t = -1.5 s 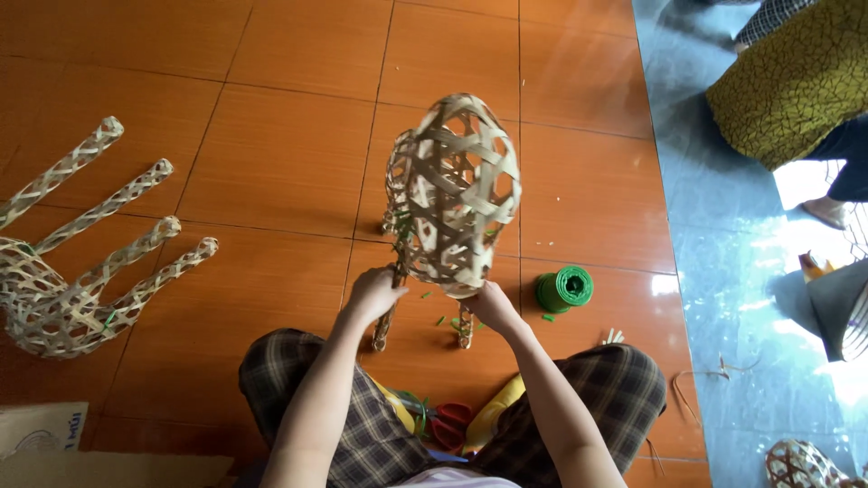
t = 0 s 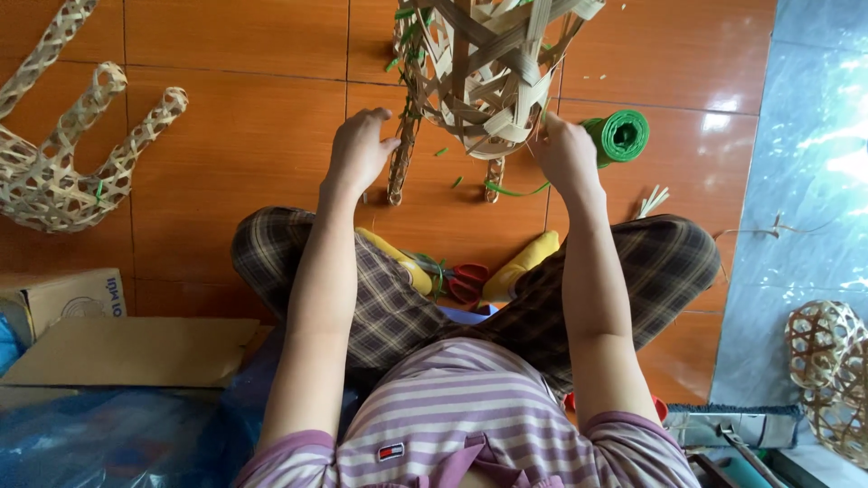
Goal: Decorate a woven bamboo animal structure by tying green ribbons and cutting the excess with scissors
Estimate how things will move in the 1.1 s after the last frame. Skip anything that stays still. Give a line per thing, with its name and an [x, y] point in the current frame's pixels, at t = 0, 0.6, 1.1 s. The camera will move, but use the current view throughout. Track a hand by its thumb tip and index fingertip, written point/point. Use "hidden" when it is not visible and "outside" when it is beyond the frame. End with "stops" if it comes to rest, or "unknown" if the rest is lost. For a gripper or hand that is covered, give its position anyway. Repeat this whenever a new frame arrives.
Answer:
woven bamboo animal frame with head and green ties: [477, 68] [484, 93] [499, 105]
left hand: [395, 141]/[386, 116] [406, 127]/[407, 112] [403, 120]/[411, 109]
right hand: [538, 133]/[543, 139] [514, 145]/[510, 125] [511, 157]/[505, 136]

